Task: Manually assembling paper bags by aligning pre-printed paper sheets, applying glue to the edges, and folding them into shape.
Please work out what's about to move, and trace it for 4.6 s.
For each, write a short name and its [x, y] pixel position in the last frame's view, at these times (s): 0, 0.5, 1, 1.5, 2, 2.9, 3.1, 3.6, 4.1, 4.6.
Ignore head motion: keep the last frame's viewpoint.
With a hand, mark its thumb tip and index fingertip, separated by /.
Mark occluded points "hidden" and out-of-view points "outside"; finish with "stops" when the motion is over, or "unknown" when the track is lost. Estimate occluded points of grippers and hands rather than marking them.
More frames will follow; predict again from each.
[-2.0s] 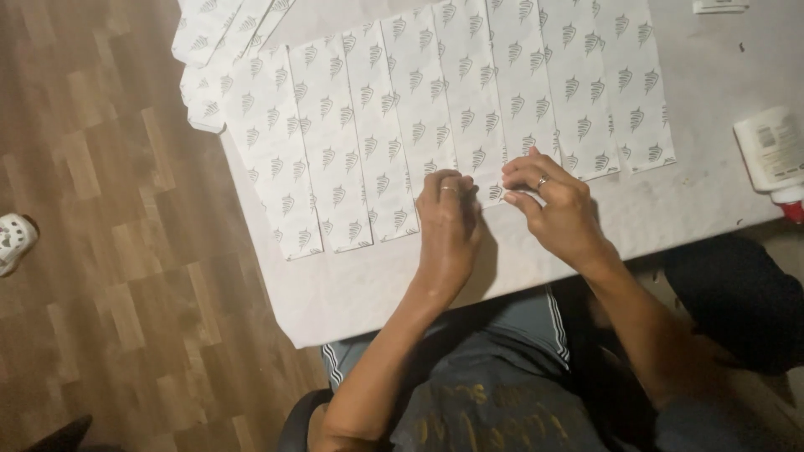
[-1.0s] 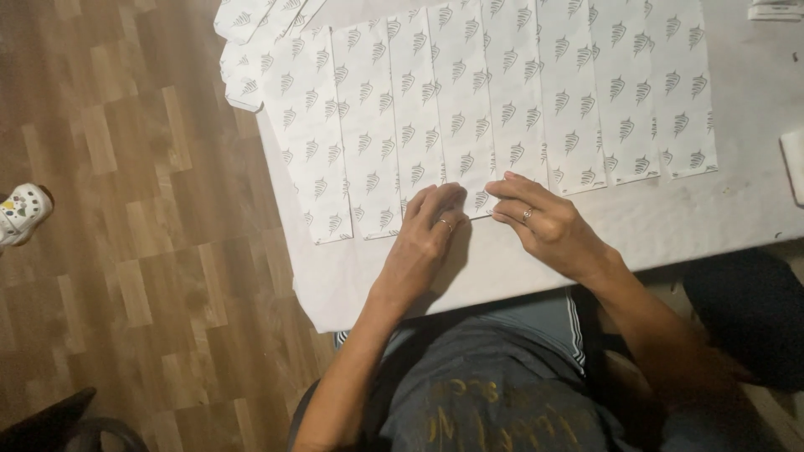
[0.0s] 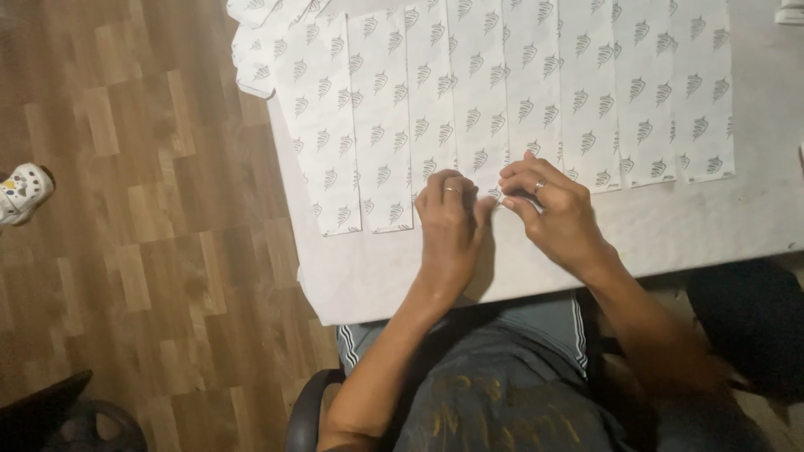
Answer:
left hand: [493, 198]/[473, 197] [459, 222]/[452, 201] [420, 226]/[419, 224] [423, 214]/[420, 215] [414, 209]/[415, 204] [372, 233]/[374, 224] [369, 233]/[368, 230] [372, 236]/[365, 233] [370, 220]/[368, 226] [361, 221]/[356, 215]
right hand: [504, 194]/[502, 189] [487, 196]/[483, 192] [450, 221]/[455, 217] [446, 207]/[458, 213] [448, 213]/[450, 201] [397, 233]/[393, 223] [396, 229]/[397, 224] [392, 230]/[397, 228] [396, 219]/[401, 222] [398, 215]/[400, 209]

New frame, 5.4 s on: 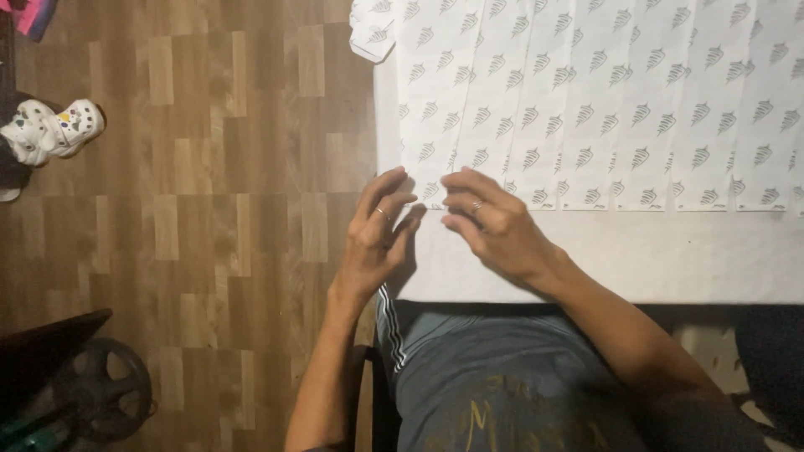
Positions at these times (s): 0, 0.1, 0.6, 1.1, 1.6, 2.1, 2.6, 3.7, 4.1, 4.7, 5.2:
batch of folded printed paper bags: [609, 100] [609, 100] [609, 100] [609, 100] [609, 100] [609, 100] [609, 101] [637, 115] [637, 115] [603, 97] [600, 99]
left hand: [422, 216]/[419, 199] [415, 214]/[416, 202] [410, 203]/[408, 204] [411, 192]/[399, 194] [408, 189]/[401, 183] [391, 188]/[395, 179] [449, 132]/[413, 99] [567, 302]/[567, 295] [536, 295]/[545, 301] [643, 177]/[574, 118] [647, 184]/[562, 131]
right hand: [443, 215]/[442, 205] [436, 211]/[436, 203] [437, 204]/[440, 204] [437, 197]/[444, 198] [437, 196]/[436, 190] [450, 198]/[441, 187] outside [627, 302]/[621, 290] [712, 291]/[717, 298] [617, 122]/[659, 74] [597, 142]/[641, 93]

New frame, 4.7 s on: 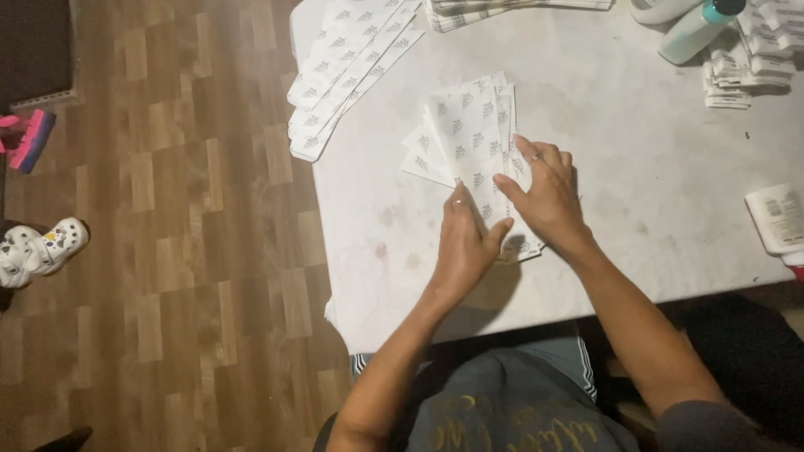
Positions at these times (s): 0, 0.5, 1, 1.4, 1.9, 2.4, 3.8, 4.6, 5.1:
batch of folded printed paper bags: [480, 163] [479, 164] [438, 183] [454, 173] [455, 168] [470, 162] [503, 209] [503, 208] [496, 221]
left hand: [517, 218]/[462, 181] [521, 222]/[459, 191] [429, 170]/[444, 163] [440, 167]/[457, 159] [450, 170]/[446, 159] [506, 184]/[501, 182] [452, 220]/[432, 189] [447, 220]/[426, 193] [445, 229]/[431, 204]
right hand: [497, 179]/[519, 140] [489, 195]/[514, 154] [521, 193]/[521, 178] [522, 185]/[525, 183] [517, 215]/[544, 143] [529, 195]/[581, 150] [612, 202]/[607, 195] [615, 201]/[600, 193] [585, 226]/[590, 213]

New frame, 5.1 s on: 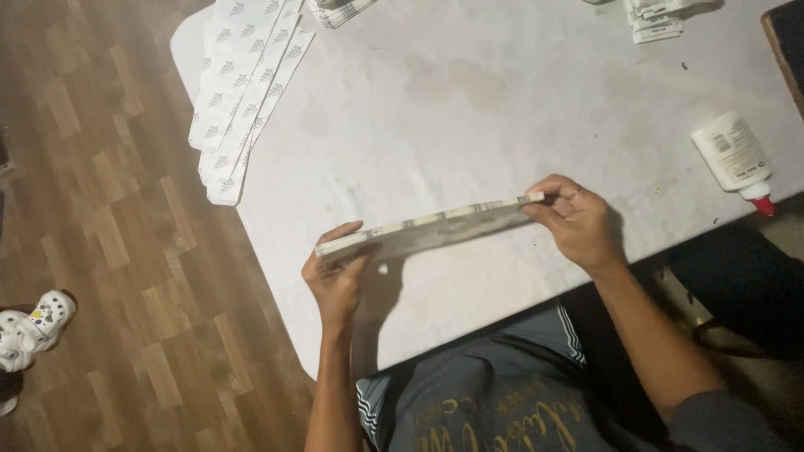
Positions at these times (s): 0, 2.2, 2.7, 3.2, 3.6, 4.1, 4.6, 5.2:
white printed paper bag: hidden hidden hidden hidden [413, 162] [441, 146] [500, 107] [560, 93]
white printed paper bag: hidden hidden hidden hidden hidden [422, 156] [450, 161] [456, 164]
white printed paper bag: [235, 60] [235, 60] [239, 61] [253, 86] [363, 154] [355, 149] [352, 157] [345, 165]
left hand: [382, 247]/[359, 226] [193, 103]/[201, 143] [261, 137]/[219, 129] [277, 169]/[250, 156] [400, 234]/[386, 229] [379, 243]/[380, 248] [372, 244]/[376, 248] [523, 246]/[505, 200]

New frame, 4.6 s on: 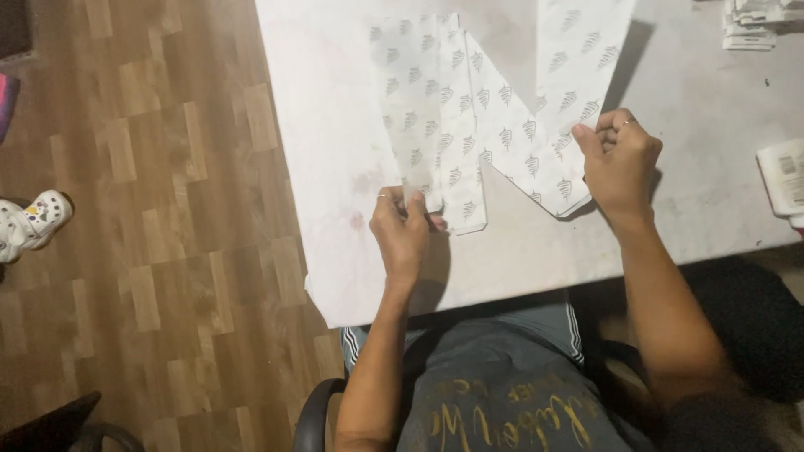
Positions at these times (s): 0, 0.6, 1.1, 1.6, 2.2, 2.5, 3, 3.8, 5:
white printed paper bag: [578, 82] [640, 80] [588, 90] [588, 90] [589, 87] [591, 84] [598, 94] stops
white printed paper bag: [505, 132] [507, 138] [501, 130] [499, 115] [508, 115] [508, 115] [508, 115] [509, 115] [519, 106]
left hand: [415, 194]/[417, 199] [559, 229]/[554, 179] [572, 195]/[565, 196] [556, 241]/[554, 197] [604, 199]/[606, 197] [603, 195]/[602, 196] [604, 196]/[608, 175] [537, 207]/[537, 210] [531, 211]/[540, 184]
right hand: [579, 127]/[597, 143] [635, 114]/[653, 117] [634, 156]/[640, 145] [630, 196]/[628, 172] [623, 186]/[626, 185] [621, 185]/[630, 183] [656, 174]/[646, 169] [558, 198]/[563, 200] [551, 197]/[564, 173]

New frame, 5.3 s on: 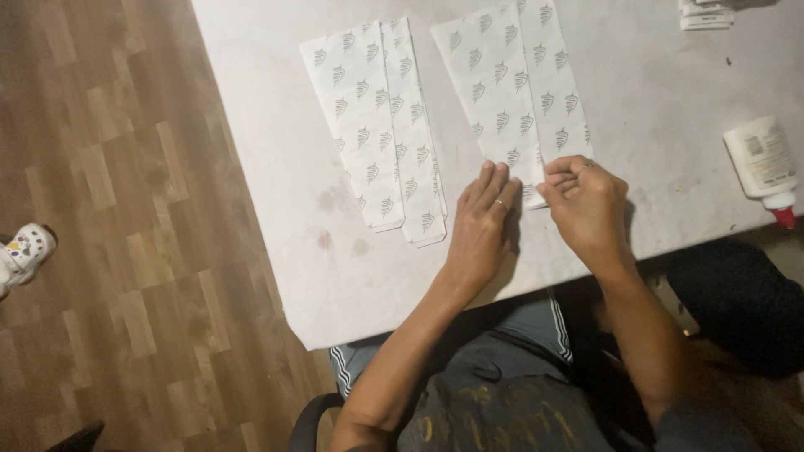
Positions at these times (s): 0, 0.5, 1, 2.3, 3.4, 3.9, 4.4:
white printed paper bag: [413, 132] [413, 132] [405, 146] [456, 122] stops
white printed paper bag: hidden hidden [366, 127] [393, 132] stops
white printed paper bag: [358, 123] [352, 116] [292, 152] [295, 159] stops
left hand: [510, 208]/[519, 180] [407, 192]/[382, 164] [361, 216]/[330, 197] [487, 230]/[484, 220] [485, 219]/[479, 220] [455, 239]/[449, 224] [423, 247]/[426, 239]
right hand: [544, 188]/[552, 174] [425, 201]/[441, 172] [439, 181]/[445, 169] [498, 221]/[496, 220] [497, 214]/[499, 212] [501, 205]/[491, 210] [438, 235]/[443, 235]

